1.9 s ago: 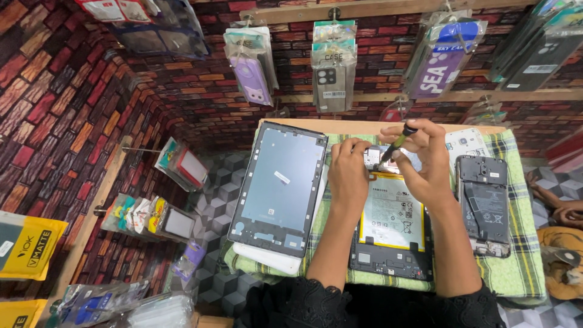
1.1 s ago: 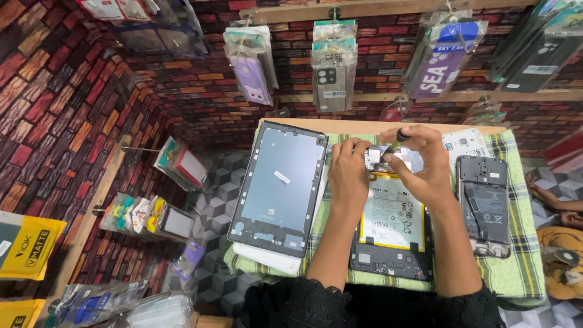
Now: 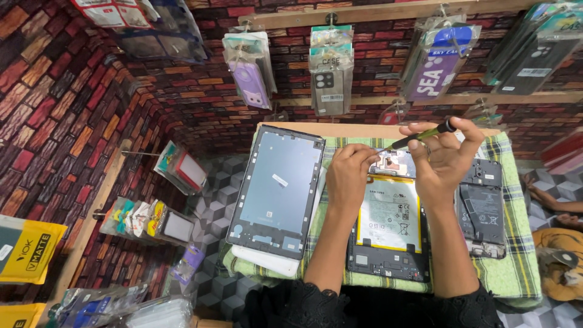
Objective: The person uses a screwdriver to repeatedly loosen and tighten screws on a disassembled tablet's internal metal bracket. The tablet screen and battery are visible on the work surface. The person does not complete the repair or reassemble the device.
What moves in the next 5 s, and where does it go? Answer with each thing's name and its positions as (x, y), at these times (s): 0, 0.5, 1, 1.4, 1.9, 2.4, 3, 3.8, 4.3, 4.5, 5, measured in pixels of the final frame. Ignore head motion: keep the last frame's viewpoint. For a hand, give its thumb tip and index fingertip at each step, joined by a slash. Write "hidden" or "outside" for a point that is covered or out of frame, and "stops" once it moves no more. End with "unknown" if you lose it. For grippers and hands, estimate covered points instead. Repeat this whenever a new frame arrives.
black and yellow-green precision screwdriver: (419, 136) (425, 133) (419, 132) (404, 137) (396, 140) (392, 139) (397, 140) (392, 139) stops
left hand: (376, 157)/(375, 152) (356, 148)/(353, 147) (290, 180)/(291, 173) (360, 165)/(368, 148) (356, 162)/(359, 146) (354, 166)/(359, 148) (363, 157)/(364, 147) (350, 173)/(356, 149) (351, 168)/(355, 154) (350, 169)/(356, 154) (364, 163)/(358, 158)
right hand: (411, 141)/(449, 125) (416, 136)/(455, 124) (409, 136)/(442, 117) (398, 140)/(429, 120) (389, 143)/(413, 128) (384, 146)/(408, 125) (390, 144)/(418, 124) (384, 146)/(409, 124) (384, 147)/(410, 123) (383, 146)/(410, 124) (383, 147)/(406, 125)

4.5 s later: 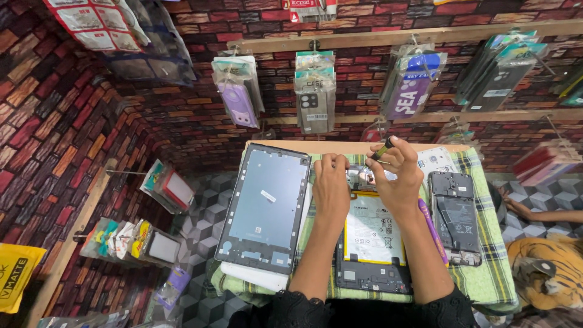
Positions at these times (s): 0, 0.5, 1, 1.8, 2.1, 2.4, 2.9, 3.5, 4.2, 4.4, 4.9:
left hand: (341, 181)/(345, 166) (353, 175)/(348, 170) (353, 174)/(348, 170) (352, 175)/(348, 170) (353, 175)/(348, 168) (362, 179)/(351, 161) (359, 180)/(354, 165) (354, 176)/(354, 168) stops
right hand: (371, 159)/(395, 137) (371, 159)/(391, 138) (371, 161)/(388, 137) (374, 162)/(393, 141) (374, 158)/(400, 137) (376, 157)/(404, 137) (378, 156)/(408, 135) (374, 157)/(398, 134) stops

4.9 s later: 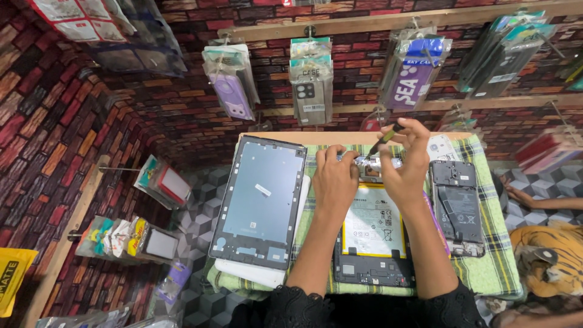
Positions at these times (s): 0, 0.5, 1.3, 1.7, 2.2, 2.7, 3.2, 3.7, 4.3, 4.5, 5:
black and yellow-green precision screwdriver: (383, 140) (384, 143) (381, 141) (384, 143) (379, 144) (383, 143) (400, 139) (397, 161) (401, 165) (394, 168) (392, 170)
left hand: (353, 167)/(357, 156) (353, 167)/(356, 157) (354, 168)/(356, 157) (355, 165)/(355, 156) (355, 165)/(354, 157) (358, 164)/(356, 155) (352, 159)/(351, 154) (272, 190)/(274, 184) (364, 171)/(359, 161) stops
right hand: (382, 146)/(400, 121) (379, 148)/(402, 126) (375, 148)/(396, 121) (381, 146)/(405, 120) (373, 150)/(393, 129) (383, 149)/(402, 128) (393, 146)/(428, 125) (389, 167)/(423, 148) (390, 170)/(416, 152) (384, 173)/(408, 156) (381, 175)/(403, 157)

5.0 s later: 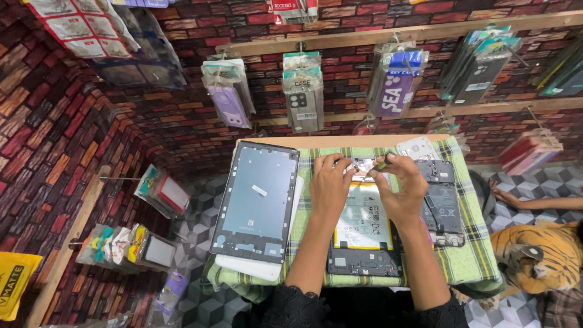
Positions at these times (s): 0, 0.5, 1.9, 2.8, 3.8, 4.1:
black and yellow-green precision screwdriver: (380, 167) (375, 168) (379, 166) (398, 164) stops
left hand: (354, 172)/(350, 162) (353, 173)/(349, 163) (353, 173)/(349, 163) (364, 178)/(362, 172) (349, 182)/(346, 175) (360, 177)/(355, 169)
right hand: (371, 172)/(389, 154) (373, 173)/(390, 156) (375, 171)/(393, 155) (388, 169)/(420, 154) (386, 161)/(421, 146) (384, 162)/(412, 146)

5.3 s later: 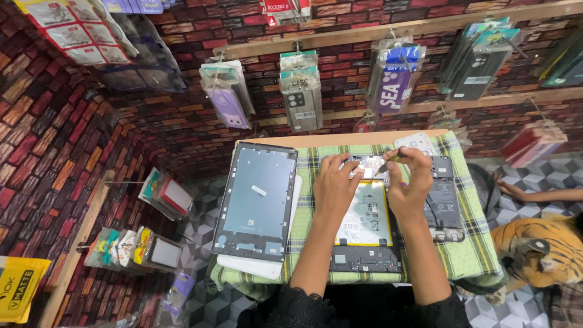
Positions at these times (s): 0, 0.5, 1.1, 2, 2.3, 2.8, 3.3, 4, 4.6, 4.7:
black and yellow-green precision screwdriver: (391, 161) (393, 163) (395, 162) (392, 162) (393, 162) (395, 160) (400, 163) (415, 159) (392, 161) (392, 161)
left hand: (362, 174)/(356, 164) (362, 175)/(357, 165) (362, 175)/(357, 165) (362, 174)/(356, 164) (361, 175)/(356, 166) (363, 173)/(357, 165) (371, 182)/(371, 173) (351, 164)/(349, 161) (270, 203)/(269, 198) (312, 186)/(312, 177)
right hand: (390, 162)/(404, 148) (393, 165)/(407, 148) (395, 166)/(410, 151) (388, 163)/(405, 151) (391, 164)/(408, 151) (391, 162)/(411, 146) (396, 164)/(418, 151) (408, 160)/(441, 153) (386, 160)/(411, 152) (386, 159)/(412, 152)

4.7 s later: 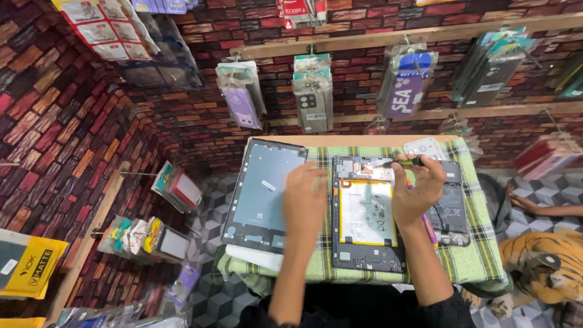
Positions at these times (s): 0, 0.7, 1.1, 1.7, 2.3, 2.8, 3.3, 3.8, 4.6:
black and yellow-green precision screwdriver: (401, 162) (396, 153) (390, 148) (381, 152) (385, 147) (383, 147) (372, 149) (372, 151) (378, 149)
left hand: (320, 184)/(321, 175) (353, 168)/(350, 159) (354, 168)/(352, 159) (356, 168)/(353, 159) (356, 169)/(353, 159) (355, 169)/(352, 160) stops
right hand: (395, 161)/(422, 153) (390, 149)/(414, 136) (384, 145)/(405, 129) (377, 150)/(391, 137) (382, 151)/(399, 132) (379, 151)/(398, 130) (369, 154)/(381, 132) (368, 155)/(382, 136) (374, 156)/(392, 136)

